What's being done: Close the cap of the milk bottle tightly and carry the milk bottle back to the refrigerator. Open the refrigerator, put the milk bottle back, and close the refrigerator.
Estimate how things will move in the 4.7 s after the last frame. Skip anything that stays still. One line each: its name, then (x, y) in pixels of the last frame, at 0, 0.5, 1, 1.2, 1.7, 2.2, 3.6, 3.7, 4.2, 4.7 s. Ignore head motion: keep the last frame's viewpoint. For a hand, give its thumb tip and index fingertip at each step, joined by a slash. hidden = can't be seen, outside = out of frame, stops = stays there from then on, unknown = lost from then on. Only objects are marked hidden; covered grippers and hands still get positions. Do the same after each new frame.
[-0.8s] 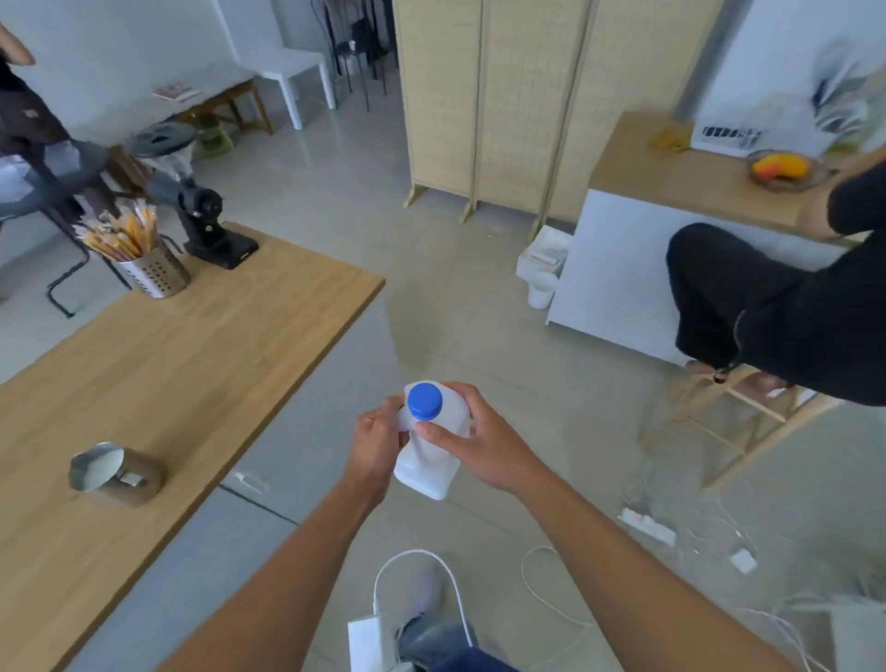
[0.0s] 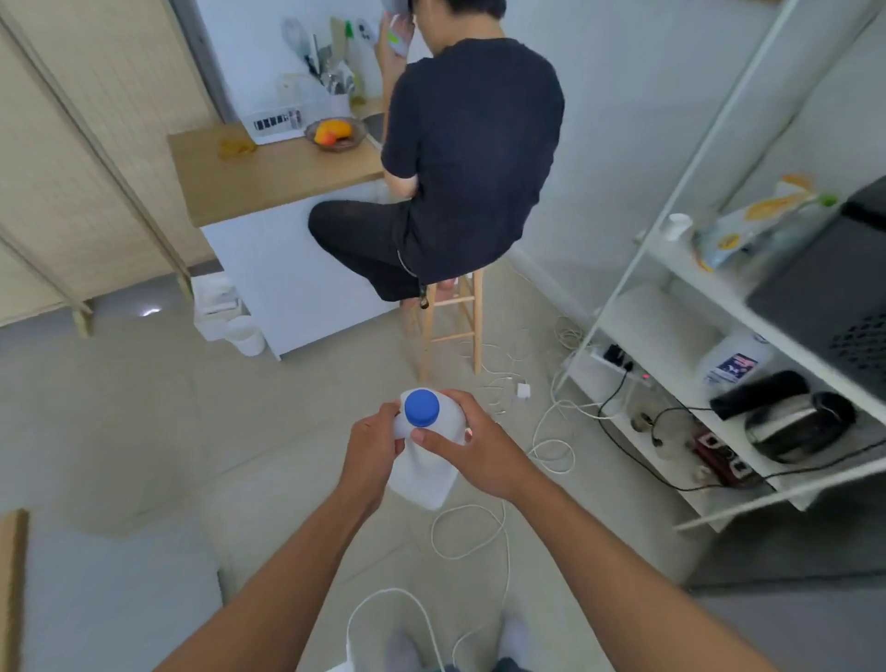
white milk bottle with blue cap: (426, 450) (600, 472) (848, 570) outside outside outside outside outside outside hidden
grey lower refrigerator door: (810, 630) (810, 630) (810, 630) (810, 630) (810, 630) outside outside outside outside outside
left hand: (396, 407)/(414, 428) (578, 414)/(581, 443) (815, 493)/(807, 518) outside outside outside outside outside outside outside
right hand: (415, 430)/(434, 393) (608, 447)/(627, 419) outside outside outside outside outside outside outside outside

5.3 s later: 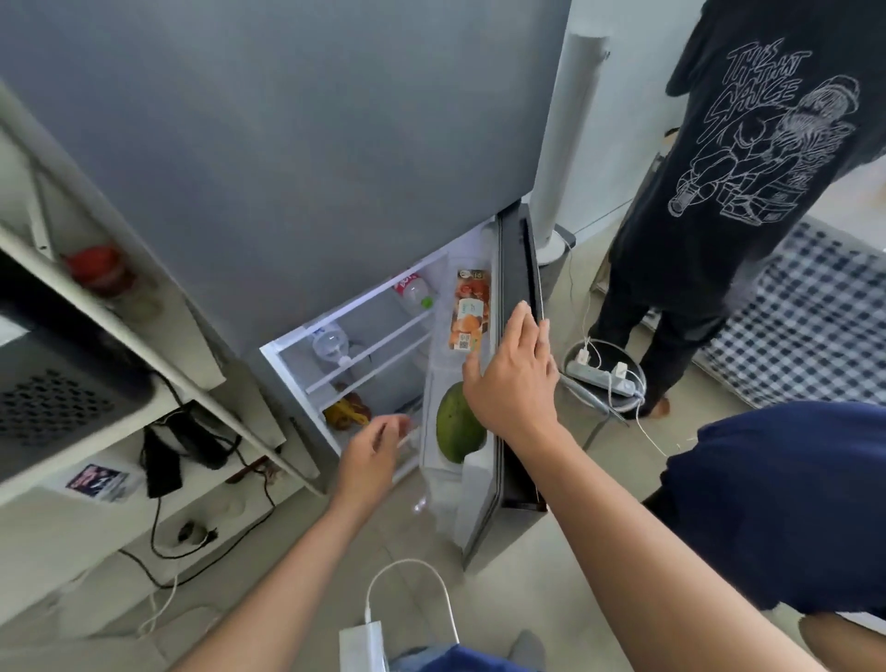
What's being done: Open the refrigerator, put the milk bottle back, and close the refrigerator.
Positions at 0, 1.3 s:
grey lower refrigerator door: (496, 388) (417, 385)
left hand: (395, 420)/(411, 420) (334, 391)/(301, 347)
right hand: (474, 351)/(529, 306) (370, 346)/(371, 304)

